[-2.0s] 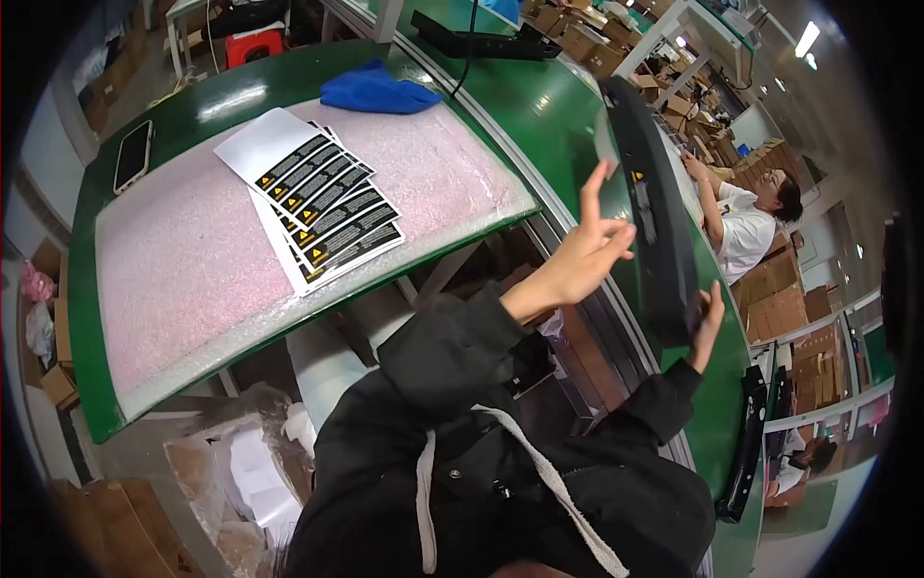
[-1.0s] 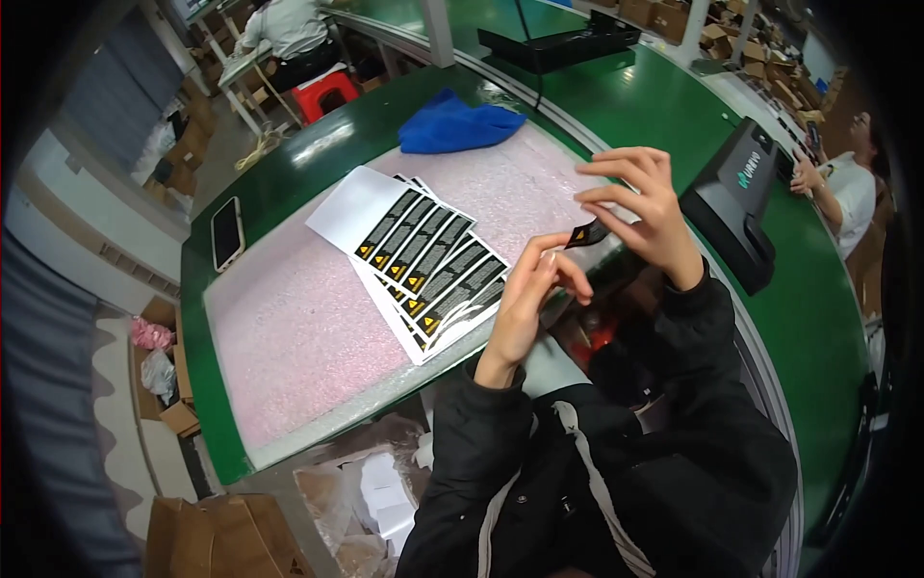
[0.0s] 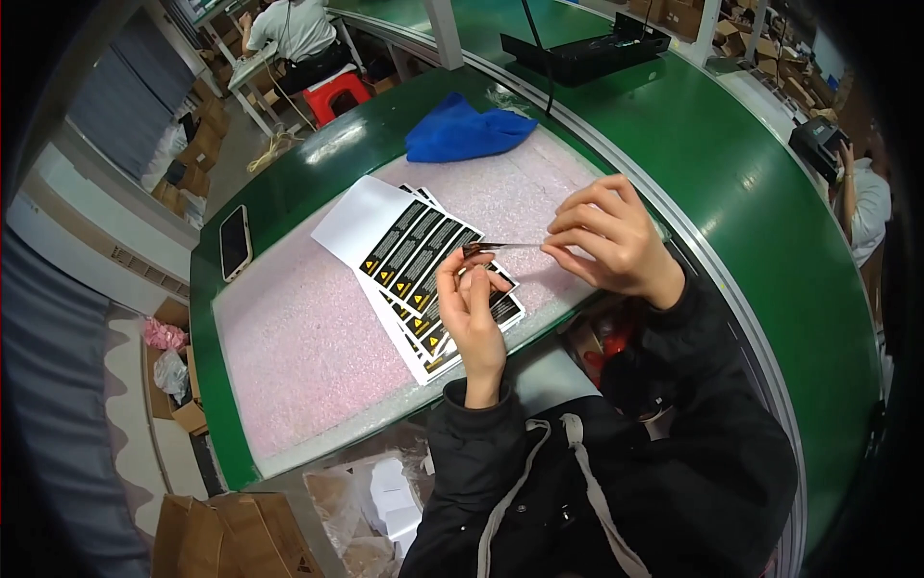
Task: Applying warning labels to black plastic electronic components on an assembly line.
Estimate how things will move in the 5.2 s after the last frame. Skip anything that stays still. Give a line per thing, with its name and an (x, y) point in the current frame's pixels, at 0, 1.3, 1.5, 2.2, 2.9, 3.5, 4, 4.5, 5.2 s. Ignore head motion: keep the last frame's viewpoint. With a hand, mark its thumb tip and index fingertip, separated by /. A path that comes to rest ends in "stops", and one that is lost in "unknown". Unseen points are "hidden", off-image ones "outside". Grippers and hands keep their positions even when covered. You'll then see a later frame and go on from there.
black plastic console: (586, 55) (594, 70) (602, 70) (618, 74) (630, 90) (676, 87) (683, 85) (402, 233) (473, 368)
black warning label: (508, 246) (625, 55) (626, 53) (645, 60) (686, 78) (758, 98) hidden (488, 167) (604, 328)
left hand: (483, 267)/(462, 238) (475, 287)/(425, 262) (476, 287)/(427, 262) (476, 288)/(431, 263) (482, 292)/(443, 271) (483, 288)/(446, 265) (491, 315)/(454, 290) (459, 366)/(432, 318) (513, 370)/(546, 391)
right hand: (556, 245)/(561, 240) (602, 74)/(625, 63) (602, 74)/(627, 64) (614, 76)/(646, 74) (648, 87)/(687, 89) (707, 135)/(745, 125) (757, 95)/(827, 88) (597, 138)/(541, 109) (663, 305)/(646, 268)

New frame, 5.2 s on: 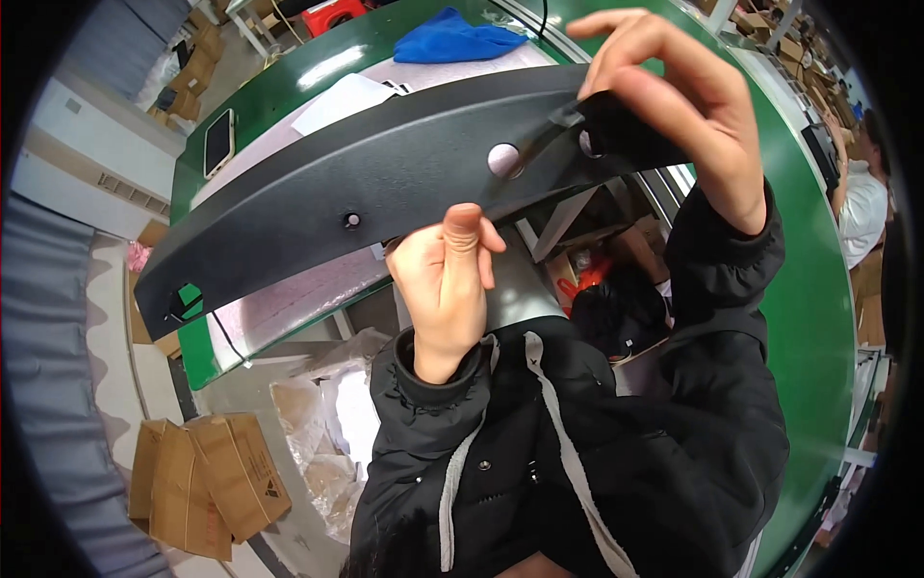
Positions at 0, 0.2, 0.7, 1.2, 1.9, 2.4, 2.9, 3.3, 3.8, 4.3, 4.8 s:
black plastic console: (404, 173) (383, 180) (380, 186) (382, 186) (384, 188) (380, 191) (384, 192) (385, 192) (387, 189) (426, 168) (415, 179)
black warning label: (541, 142) (533, 150) (519, 173) (522, 178) (529, 183) (528, 182) (530, 183) (527, 182) (530, 178) (523, 171) (531, 177)
left hand: (453, 197)/(497, 255) (427, 213)/(486, 267) (440, 230)/(489, 271) (431, 212)/(489, 269) (433, 212)/(484, 276) unknown
right hand: (607, 129)/(581, 81) (584, 124)/(601, 118) (565, 142)/(594, 130) (570, 149)/(594, 139) (605, 154)/(582, 90) (602, 152)/(586, 92) (600, 150)/(592, 100) (599, 148)/(593, 98) (611, 114)/(609, 90) (531, 230)/(504, 189) (524, 237)/(473, 201)

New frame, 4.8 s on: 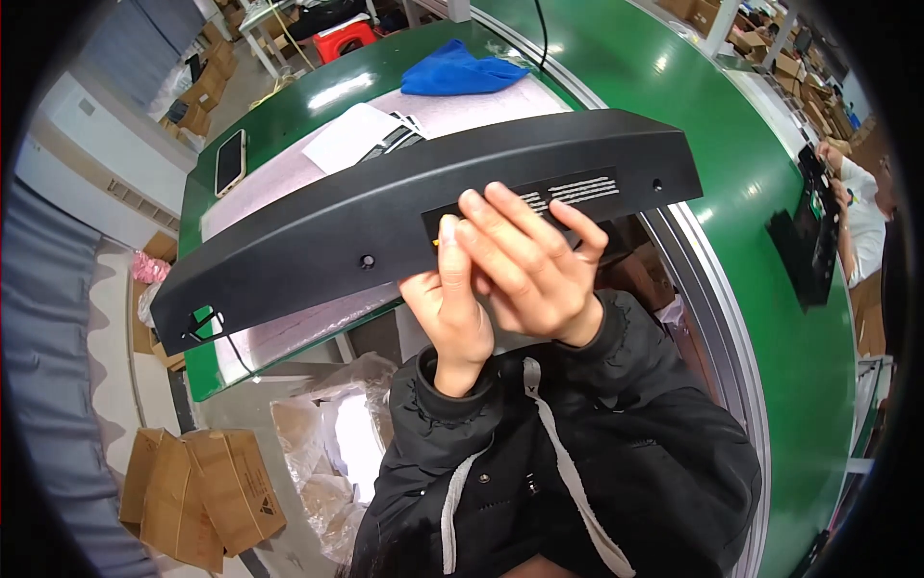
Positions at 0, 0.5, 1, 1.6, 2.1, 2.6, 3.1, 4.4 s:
black plastic console: (422, 205) (446, 206) (550, 182) (740, 107) (732, 132) (730, 138) (749, 121) hidden
black warning label: (527, 205) (536, 213) (703, 327) hidden hidden hidden hidden hidden
white backing sheet with warning labels: (357, 136) (357, 136) (357, 136) (357, 136) (357, 136) (357, 136) (369, 133) (334, 109)
left hand: (442, 231)/(478, 247) (450, 237)/(418, 209) (658, 274)/(651, 230) (512, 154)/(527, 152) (353, 207)/(346, 206) (363, 219)/(349, 214) (364, 186)/(343, 205) (363, 159)/(368, 154)
right hand: (521, 261)/(474, 227) (729, 188)/(688, 135) (773, 231)/(728, 216) (791, 190)/(776, 217) (767, 164)/(769, 175) (737, 117)/(748, 131) (400, 123)/(402, 117) (381, 164)/(380, 148)

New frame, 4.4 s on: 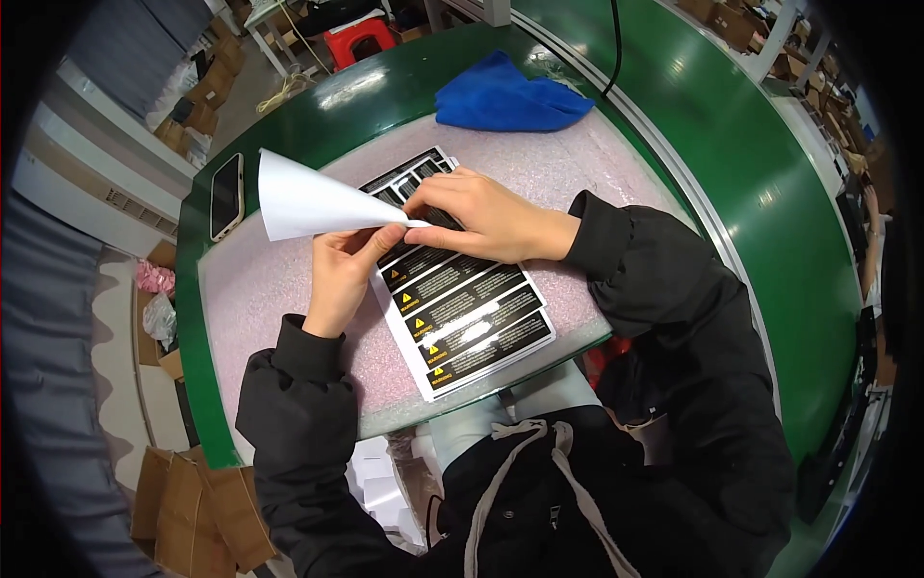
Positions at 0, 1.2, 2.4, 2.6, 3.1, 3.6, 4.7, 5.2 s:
right hand: (417, 239)/(413, 211) (420, 232)/(419, 223) (422, 216)/(425, 209) (423, 212)/(428, 207) (423, 229)/(423, 215) (423, 204)/(429, 200) (423, 214)/(433, 201) (418, 239)/(431, 214)

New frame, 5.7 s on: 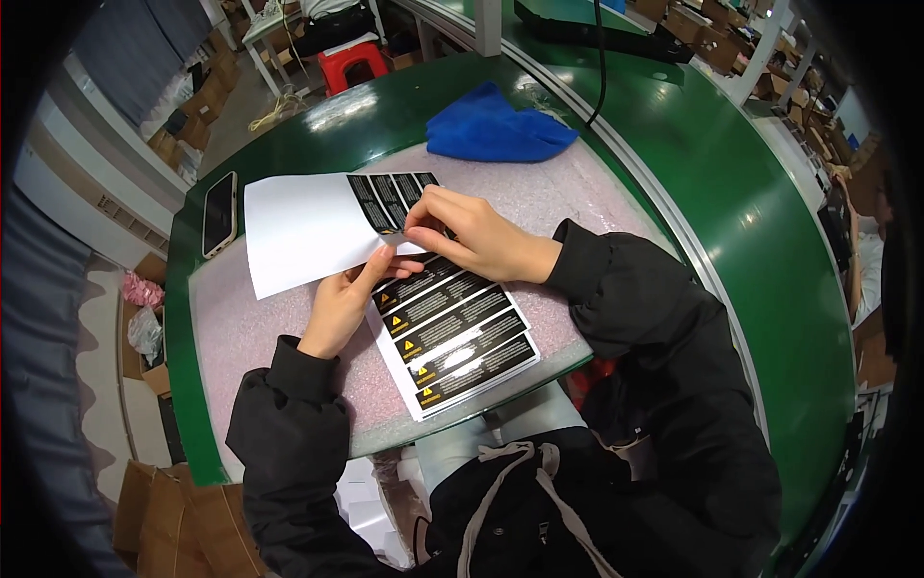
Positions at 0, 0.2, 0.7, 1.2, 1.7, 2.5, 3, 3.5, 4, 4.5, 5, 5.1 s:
white backing sheet with warning labels: (339, 224) (340, 222) (357, 221) (348, 224) (394, 215) (397, 231) stops
black warning label: (370, 204) (370, 204) (370, 204) (381, 205) (454, 123) (472, 154) (399, 149) (416, 146) (447, 154) (453, 165) (449, 175) (449, 177)
black warning label: (391, 199) (391, 199) (409, 196) (401, 196) (471, 141) (447, 174) (424, 207) (442, 178) (449, 183) (447, 186) hidden hidden
left hand: (384, 247)/(404, 246) (385, 251)/(405, 250) (398, 263)/(413, 260) (394, 262)/(408, 259) (348, 249)/(361, 264) (350, 278)/(396, 220) (321, 276)/(362, 192) (321, 284)/(370, 196) (327, 278)/(381, 203) (330, 278)/(385, 205) (337, 279)/(391, 208) (338, 279)/(393, 209)
right hand: (414, 245)/(414, 222) (408, 258)/(414, 224) (416, 236)/(417, 211) (412, 253)/(411, 225) (496, 96)/(486, 100) (424, 257)/(410, 234) (429, 251)/(423, 223) (429, 278)/(425, 248) (433, 243)/(431, 230) stops

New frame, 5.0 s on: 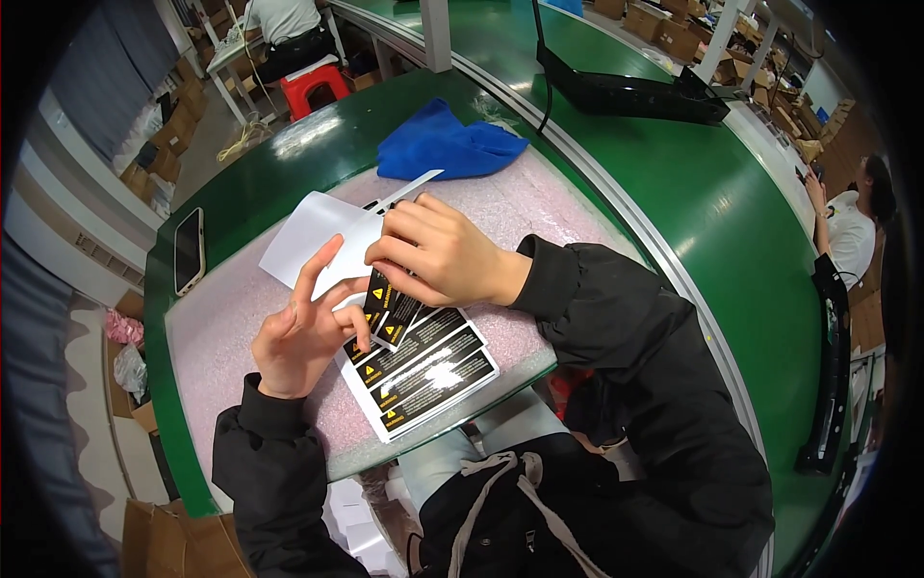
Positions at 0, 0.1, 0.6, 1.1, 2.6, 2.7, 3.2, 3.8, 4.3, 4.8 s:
black plastic console: (631, 94) (631, 94) (631, 94) (631, 94) (631, 94) (631, 94) (631, 94) (631, 94) (631, 94) (714, 173)
black warning label: (390, 201) (389, 203) (391, 209) (394, 214) (404, 218) (404, 218) (387, 203) (365, 218) (281, 179) (282, 178)
left hand: (288, 314)/(340, 238) (289, 314)/(342, 239) (294, 312)/(347, 243) (297, 313)/(351, 245) (322, 316)/(367, 258) (321, 316)/(367, 258) (312, 313)/(353, 248) (331, 301)/(339, 239) (293, 270)/(280, 215) (294, 265)/(287, 211)
right hand: (387, 272)/(381, 261) (388, 273)/(382, 262) (390, 274)/(383, 264) (390, 275)/(383, 264) (389, 281)/(382, 270) (391, 282)/(383, 269) (396, 276)/(389, 271) (395, 269)/(397, 259) (575, 138)/(572, 126) (752, 181)/(778, 190)

